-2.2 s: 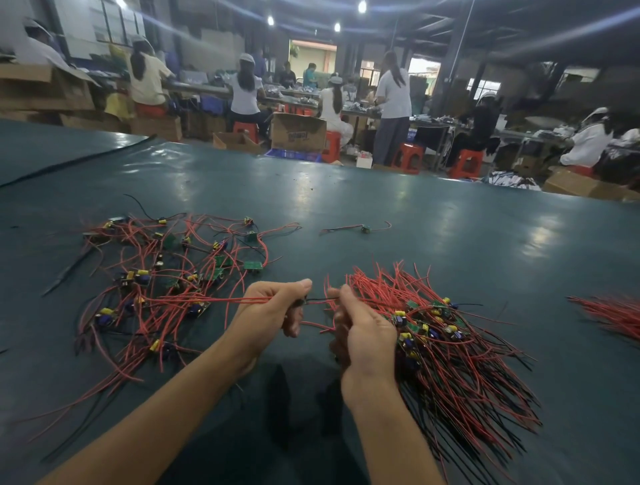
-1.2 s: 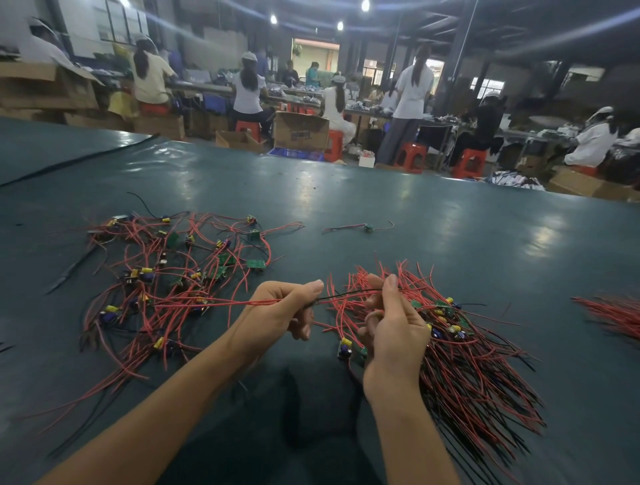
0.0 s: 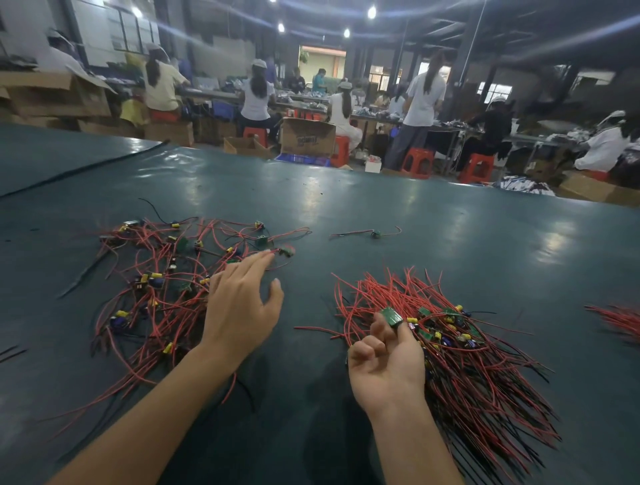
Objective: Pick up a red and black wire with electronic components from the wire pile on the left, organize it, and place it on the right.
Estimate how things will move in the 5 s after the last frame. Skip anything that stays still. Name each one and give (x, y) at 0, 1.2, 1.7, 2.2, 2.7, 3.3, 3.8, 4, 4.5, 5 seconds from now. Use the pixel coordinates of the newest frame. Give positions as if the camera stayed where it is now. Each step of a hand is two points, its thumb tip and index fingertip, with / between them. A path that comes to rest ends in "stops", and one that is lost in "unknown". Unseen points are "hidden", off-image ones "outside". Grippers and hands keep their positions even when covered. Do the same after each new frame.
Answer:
red and black wire with circuit board: (283, 252) (359, 284) (323, 295) (318, 302) (313, 306) (306, 301) (310, 307) (311, 306) (306, 298) (331, 308)
left hand: (275, 281)/(271, 254) (335, 308)/(344, 303) (310, 280)/(329, 273) (300, 279)/(315, 308) (329, 301)/(326, 327) (322, 289)/(315, 324) (331, 293)/(325, 326) (331, 295)/(319, 329) (312, 278)/(313, 317) (346, 327)/(335, 297)
right hand: (397, 318)/(374, 313) (368, 287)/(362, 293) (335, 294)/(327, 300) (334, 293)/(331, 313) (331, 295)/(320, 311) (373, 286)/(364, 292) (324, 298)/(313, 301) (355, 291)/(346, 302) (351, 286)/(343, 308) (337, 294)/(336, 284)

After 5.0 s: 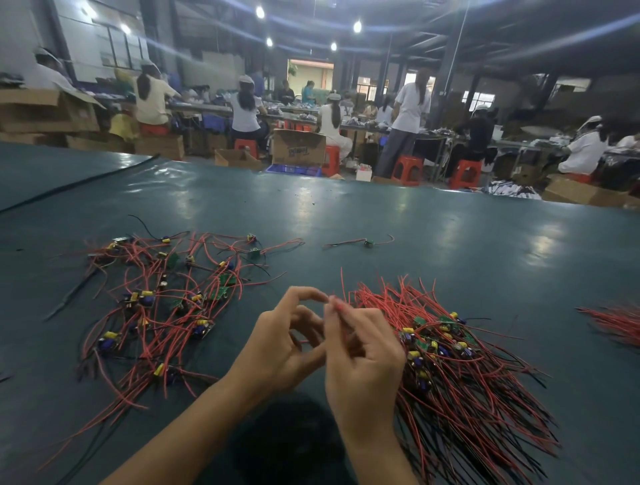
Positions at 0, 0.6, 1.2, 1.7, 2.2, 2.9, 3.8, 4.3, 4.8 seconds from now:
red and black wire with circuit board: (325, 325) (308, 303) (323, 326) (309, 322) (313, 326) (312, 319) (414, 320) stops
left hand: (341, 341)/(329, 311) (305, 306)/(319, 290) (328, 309)/(319, 341) (311, 306)/(295, 342) (320, 313)/(310, 345) (329, 319)/(303, 335) (310, 314)/(313, 323) (229, 309)/(223, 286) (234, 281)/(234, 273)
right hand: (331, 308)/(330, 298) (329, 305)/(315, 311) (328, 305)/(322, 312) (390, 302)/(389, 311) (333, 304)/(317, 310) (329, 303)/(321, 321) (393, 315)/(419, 323) (348, 317)/(369, 296) (342, 320)/(353, 301)

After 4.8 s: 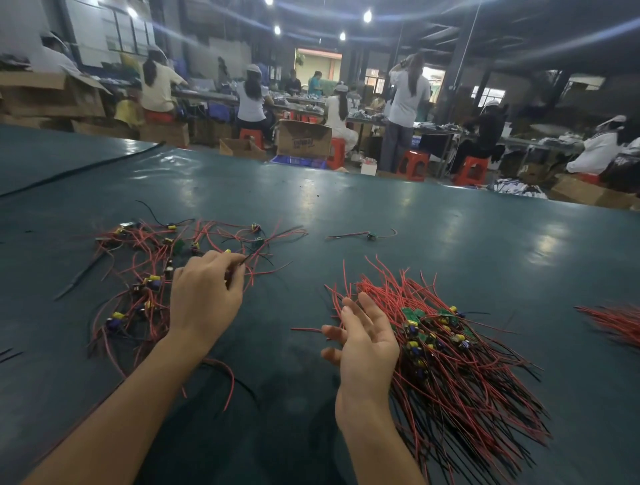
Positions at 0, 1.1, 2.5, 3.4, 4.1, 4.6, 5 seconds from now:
red and black wire with circuit board: (225, 272) (337, 298) (308, 305) (316, 316) (303, 310) (318, 285) (313, 286)
left hand: (239, 267)/(239, 259) (326, 300)/(308, 326) (333, 299)/(317, 327) (340, 316)/(321, 340) (328, 308)/(314, 335) (316, 275)/(317, 305) (312, 282)/(309, 286)
right hand: (344, 308)/(355, 291) (353, 294)/(344, 309) (344, 291)/(337, 306) (362, 296)/(349, 302) (329, 295)/(311, 304) (407, 284)/(380, 281) (367, 282)/(339, 289)

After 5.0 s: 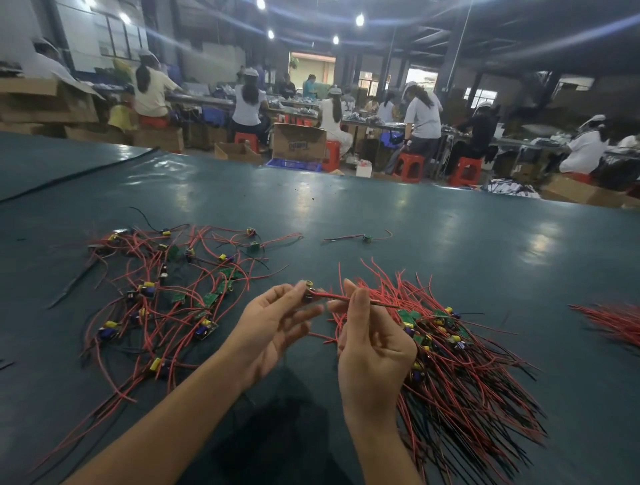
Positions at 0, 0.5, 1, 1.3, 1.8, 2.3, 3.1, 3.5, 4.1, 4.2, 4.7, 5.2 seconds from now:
red and black wire with circuit board: (307, 291) (295, 290) (314, 300) (307, 310) (286, 305) (299, 305) (316, 317) (367, 365) (370, 365) stops
red and black wire with circuit board: hidden hidden hidden hidden hidden hidden hidden hidden hidden hidden (215, 299) (280, 326)
left hand: (306, 287)/(304, 291) (296, 279)/(304, 283) (324, 322)/(332, 320) (325, 296)/(318, 323) (309, 297)/(298, 323) (319, 302)/(309, 321) (340, 321)/(315, 319) (287, 310)/(284, 280) (233, 304)/(226, 294) (231, 305)/(227, 301) (229, 307)/(222, 300) (297, 296)/(300, 291)
right hand: (360, 287)/(333, 294) (329, 293)/(306, 310) (340, 293)/(319, 294) (327, 296)/(308, 306) (382, 293)/(371, 292) (324, 298)/(309, 309) (333, 295)/(314, 308) (376, 295)/(362, 317) (329, 316)/(335, 302) (315, 319)/(319, 304) (288, 330)/(287, 317) (284, 335)/(296, 316)

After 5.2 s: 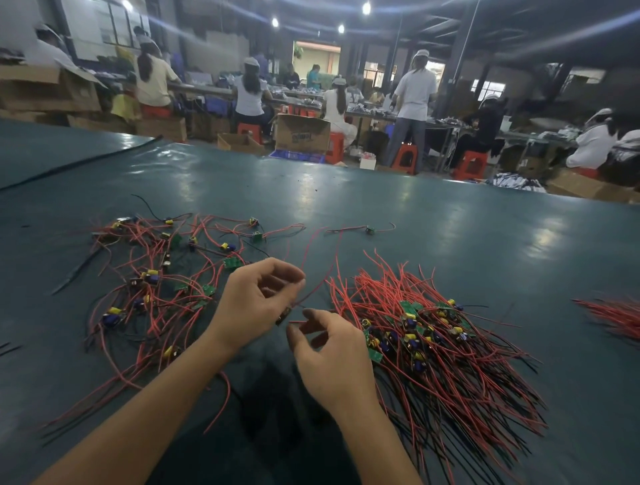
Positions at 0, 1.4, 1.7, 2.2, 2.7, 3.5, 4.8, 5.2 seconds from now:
red and black wire with circuit board: (283, 314) (326, 289) (326, 291) (309, 293) (321, 305) (312, 303) (296, 310) (325, 291)
left hand: (300, 285)/(303, 280) (315, 279)/(318, 309) (314, 280)/(312, 314) (323, 287)/(335, 318) (338, 299)/(305, 325) (326, 298)/(312, 328) (316, 302)/(305, 326) (325, 308)/(327, 332)
right hand: (287, 323)/(298, 305) (337, 286)/(333, 295) (338, 288)/(331, 302) (328, 291)/(322, 299) (353, 292)/(340, 292) (333, 290)/(314, 299) (322, 289)/(304, 304) (347, 283)/(326, 285)

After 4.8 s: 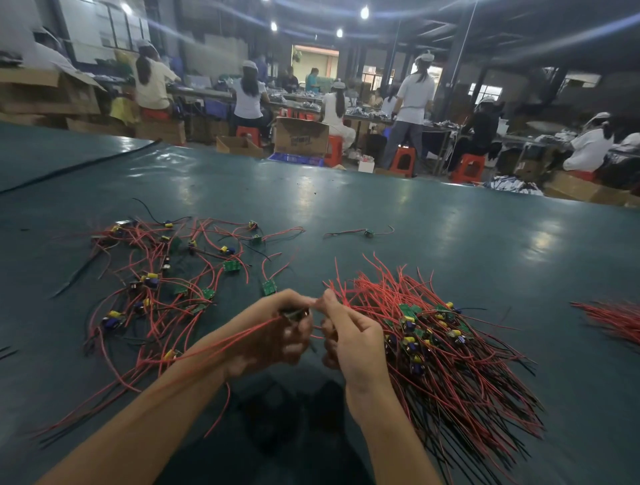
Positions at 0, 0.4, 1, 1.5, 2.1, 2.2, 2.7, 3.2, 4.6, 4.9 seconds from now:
red and black wire with circuit board: (296, 313) (325, 294) (304, 304) (304, 305) (313, 313) (331, 298) (398, 311) (411, 313) hidden hidden
red and black wire with circuit board: (269, 287) (269, 287) (269, 287) (269, 287) (269, 287) (269, 287) (271, 288) (272, 289) (316, 296) (296, 266)
left hand: (316, 305)/(305, 329) (324, 311)/(327, 335) (324, 290)/(313, 327) (320, 290)/(306, 328) (318, 284)/(335, 320) (319, 283)/(323, 333) (283, 305)/(276, 284) (295, 321)/(292, 289) (314, 304)/(332, 301) (298, 281)/(319, 273)
right hand: (322, 291)/(303, 307) (346, 286)/(326, 288) (345, 286)/(330, 286) (392, 286)/(374, 283) (332, 287)/(303, 299) (357, 287)/(327, 294) (387, 313)/(378, 309) (390, 301)/(377, 298) (368, 296)/(357, 294) (356, 293)/(347, 293)

